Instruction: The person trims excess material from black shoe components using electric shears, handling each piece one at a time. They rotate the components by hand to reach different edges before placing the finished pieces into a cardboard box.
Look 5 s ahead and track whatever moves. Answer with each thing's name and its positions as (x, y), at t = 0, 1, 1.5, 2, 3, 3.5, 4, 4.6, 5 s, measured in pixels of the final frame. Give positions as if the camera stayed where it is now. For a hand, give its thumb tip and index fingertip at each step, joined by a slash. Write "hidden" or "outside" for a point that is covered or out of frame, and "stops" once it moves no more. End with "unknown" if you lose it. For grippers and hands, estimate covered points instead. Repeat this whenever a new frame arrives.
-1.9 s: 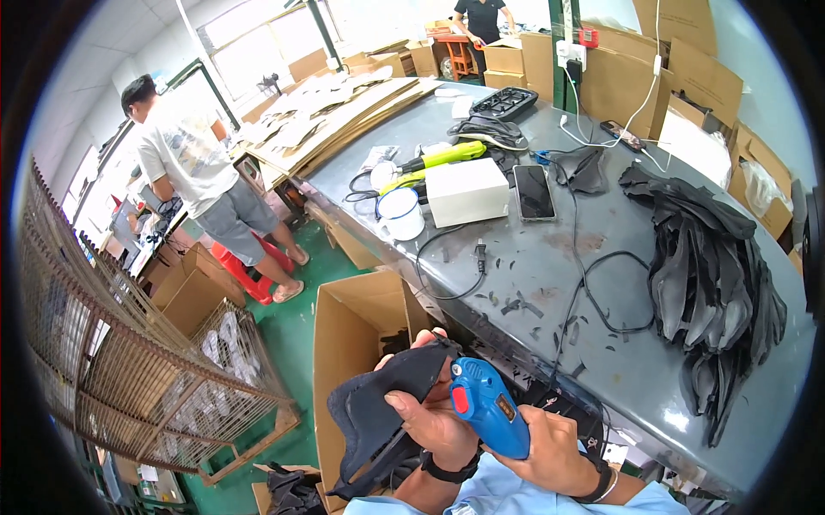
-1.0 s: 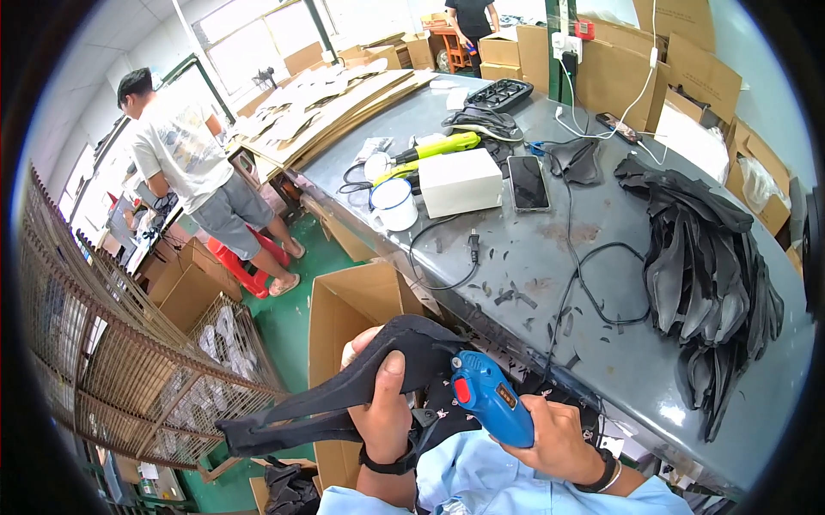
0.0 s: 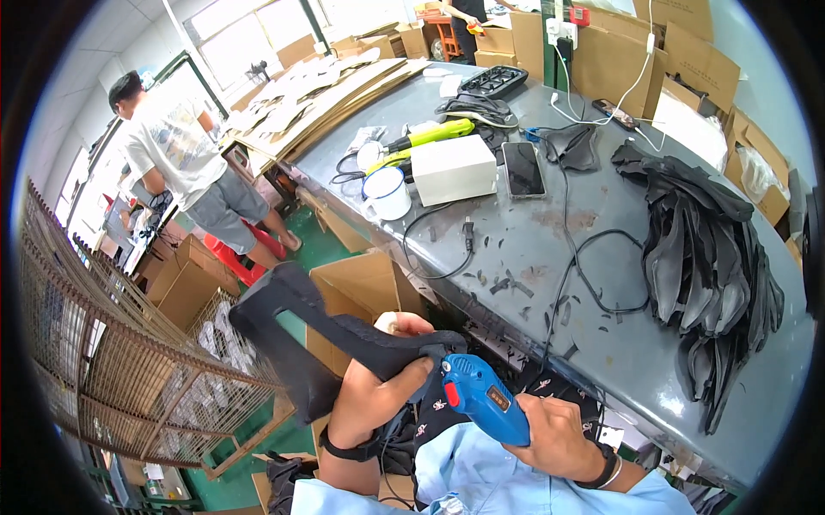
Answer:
blue electric shears: (485, 398) (497, 383) (497, 388) (492, 393) (493, 408) (483, 416) (492, 402) (490, 409) (490, 409)
black shoe component: (342, 337) (424, 361) (378, 378) (371, 395) (340, 369) (358, 360) (377, 332) (374, 346) (391, 357)
left hand: (424, 358)/(421, 325) (483, 402)/(483, 369) (383, 330)/(380, 315) (418, 352)/(401, 329) (433, 375)/(441, 359) (453, 387)/(469, 367) (335, 324)/(327, 295) (339, 327)/(335, 307) (362, 342)/(354, 318)
right hand: (503, 438)/(515, 400) (501, 435)/(521, 384) (498, 445)/(520, 396) (506, 435)/(520, 395) (517, 447)/(524, 411) (508, 452)/(512, 417) (514, 437)/(521, 403) (515, 446)/(518, 408) (506, 452)/(516, 407)

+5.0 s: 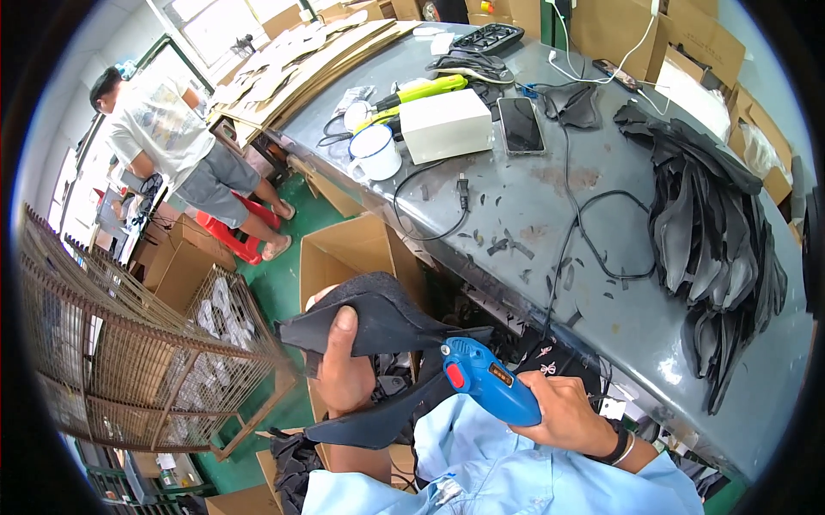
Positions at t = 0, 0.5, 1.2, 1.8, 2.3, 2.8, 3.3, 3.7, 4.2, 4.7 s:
blue electric shears: (490, 381) (490, 377) (488, 377) (537, 333) (607, 265) (510, 353) (510, 357) (509, 364) (508, 370) (530, 347)
black shoe component: (380, 328) (404, 342) (395, 351) (480, 381) (483, 353) (394, 325) (382, 331) (375, 317) (401, 302) (339, 313)
left hand: (347, 314)/(339, 287) (389, 338)/(371, 311) (424, 345)/(413, 312) (492, 401)/(508, 342) (525, 371)/(526, 316) (393, 347)/(387, 308) (401, 350)/(408, 310) (377, 329)/(392, 300) (432, 330)/(435, 316) (335, 310)/(341, 308)
right hand: (507, 427)/(517, 379) (496, 427)/(516, 383) (509, 415)/(519, 374) (518, 400)/(544, 351) (561, 324)/(600, 281) (503, 398)/(533, 355) (510, 405)/(537, 362) (524, 405)/(537, 365) (522, 408)/(534, 369) (526, 390)/(550, 357)

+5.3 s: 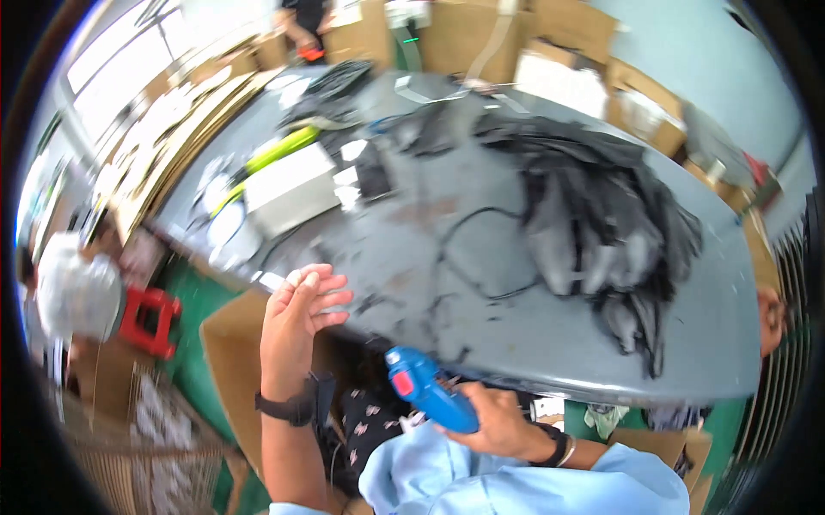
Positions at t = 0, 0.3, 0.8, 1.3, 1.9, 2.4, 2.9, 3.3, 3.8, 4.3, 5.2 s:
blue electric shears: (431, 390) (494, 376) (527, 322) (511, 320) (431, 388) (412, 403) (406, 411) (406, 413) (415, 326) (410, 336) (412, 417)
black shoe component: (552, 238) (552, 238) (440, 286) (437, 386) (358, 344) (349, 345) (344, 344) (358, 347) (410, 418) (324, 424) (273, 439)
left hand: (310, 275)/(328, 269) (549, 230)/(533, 234) (469, 323)/(473, 315) (385, 375)/(350, 337) (320, 384)/(307, 357) (323, 401)/(298, 374) (336, 411)/(308, 385) (342, 411)/(324, 385) (375, 422)/(365, 396) (324, 422)/(352, 376) (262, 437)/(278, 391)
right hand: (443, 426)/(456, 390) (484, 411)/(510, 374) (500, 373)/(529, 339) (497, 383)/(511, 338) (431, 439)/(457, 389) (425, 449)/(442, 403) (417, 458)/(436, 411) (415, 465)/(435, 414) (410, 404)/(432, 343) (401, 421)/(421, 358) (422, 462)/(440, 418)

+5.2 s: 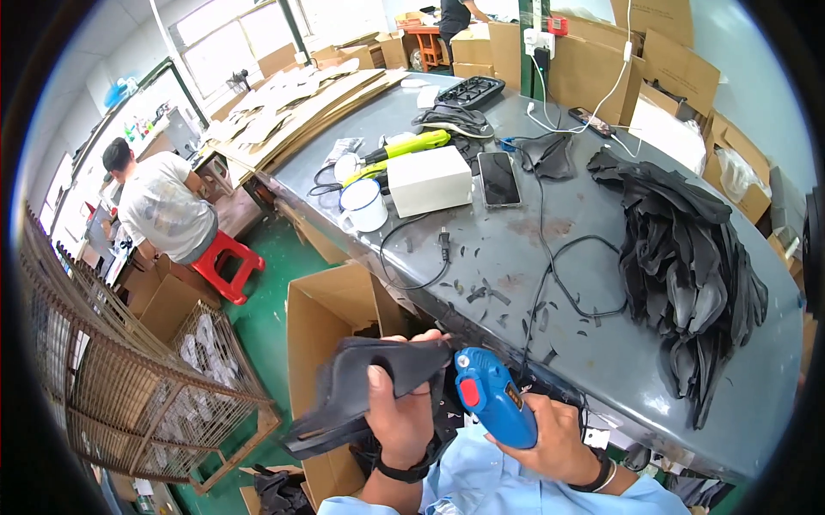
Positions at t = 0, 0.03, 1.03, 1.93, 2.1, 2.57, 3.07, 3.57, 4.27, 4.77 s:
blue electric shears: (494, 397) (497, 395) (490, 403) (487, 405) (485, 411) (487, 413) (503, 372) (500, 390) (492, 399) (499, 405)
black shoe component: (361, 386) (360, 387) (353, 396) (336, 340) (359, 328) (390, 374) (418, 367) (380, 386) (377, 402) (339, 374)
left hand: (366, 374)/(394, 339) (362, 368)/(393, 335) (401, 372)/(384, 338) (432, 376)/(439, 350) (436, 382)/(451, 356) (470, 378)/(474, 354) (478, 429)/(492, 385) (409, 352)/(400, 326) (430, 363)/(419, 335) (425, 374)/(433, 354)
right hand: (486, 442)/(519, 401) (489, 440)/(521, 401) (502, 441)/(517, 402) (501, 440)/(516, 407) (495, 446)/(513, 410) (486, 469)/(503, 416) (493, 424)/(519, 379) (493, 446)/(524, 398) (489, 448)/(517, 403) (505, 443)/(527, 406)

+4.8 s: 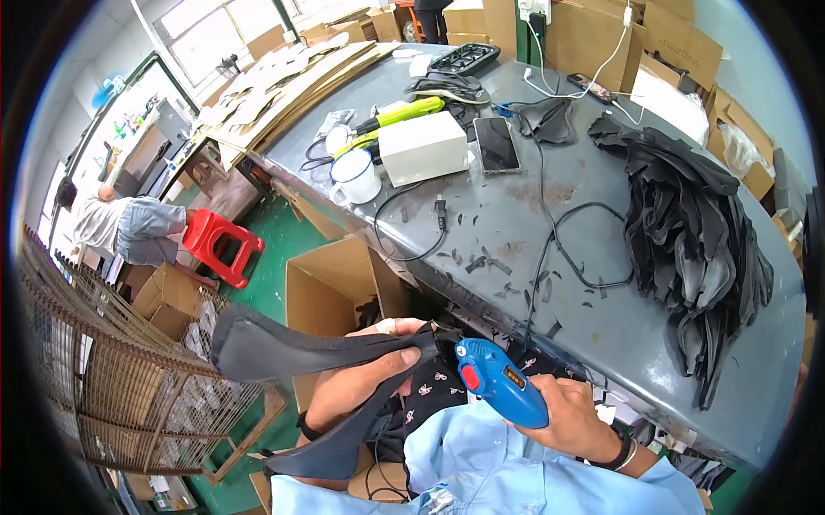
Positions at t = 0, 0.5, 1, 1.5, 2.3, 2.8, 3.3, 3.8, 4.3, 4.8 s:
blue electric shears: (500, 382) (486, 398) (482, 389) (483, 379) (476, 377) (474, 391) (514, 312) (524, 331) (495, 368) (498, 373)
black shoe component: (329, 357) (321, 341) (340, 335) (379, 333) (389, 352) (406, 370) (473, 414) (408, 334) (379, 347) (361, 327)
left hand: (418, 353)/(427, 331) (434, 370)/(441, 348) (416, 369)/(421, 324) (353, 322)/(340, 299) (404, 345)/(390, 319) (434, 367)/(432, 329) (492, 391)/(505, 357) (414, 352)/(410, 328) (392, 373)/(382, 341) (392, 347)/(395, 317)
right hand: (508, 423)/(530, 384) (510, 433)/(516, 396) (494, 431)/(510, 393) (496, 420)/(509, 382) (493, 416)/(506, 379) (491, 436)/(504, 392) (498, 385)/(521, 333) (504, 390)/(541, 344) (490, 414)/(521, 372) (511, 411)/(527, 373)

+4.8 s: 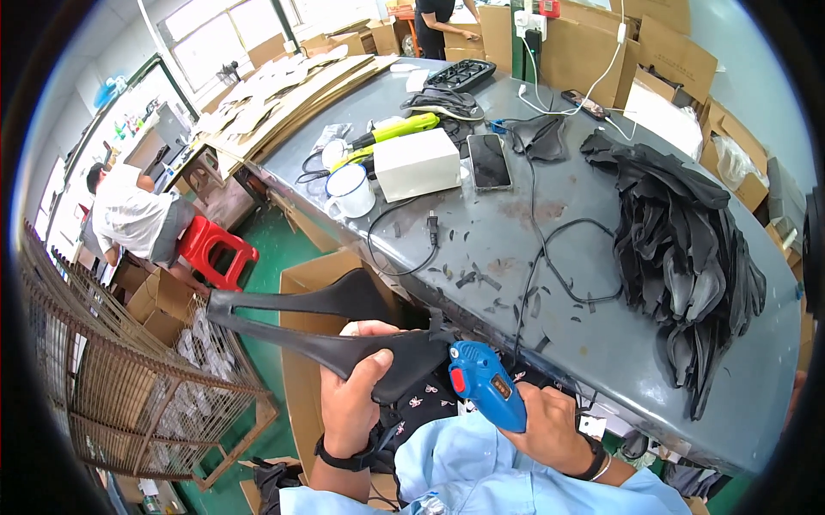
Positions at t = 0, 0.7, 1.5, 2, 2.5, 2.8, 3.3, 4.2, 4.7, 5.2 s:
blue electric shears: (487, 385) (516, 368) (511, 372) (565, 360) (580, 313) (589, 299) (546, 334) (469, 389) (508, 304) (520, 309)
black shoe component: (355, 337) (313, 340) hidden hidden hidden hidden hidden hidden hidden hidden
black shoe component: hidden hidden (636, 257) (625, 260) (517, 290) (512, 322) (482, 394) (427, 319) (477, 397) (429, 382)
left hand: (383, 357)/(386, 329) (302, 338)/(308, 336) (558, 245)/(558, 251) (595, 263)/(585, 267) (519, 355)/(508, 347) (515, 409)/(517, 400) (452, 354)/(456, 346) (402, 371)/(395, 341) (462, 384)/(462, 357) (440, 375)/(467, 344)
right hand: (500, 422)/(515, 385) (506, 409)/(533, 375) (504, 408)/(534, 377) (544, 395)/(576, 368) (542, 354)/(579, 336) (554, 345)/(584, 325) (529, 394)/(557, 348) (464, 437)/(495, 392) (488, 374)/(520, 324) (495, 380)/(524, 328)

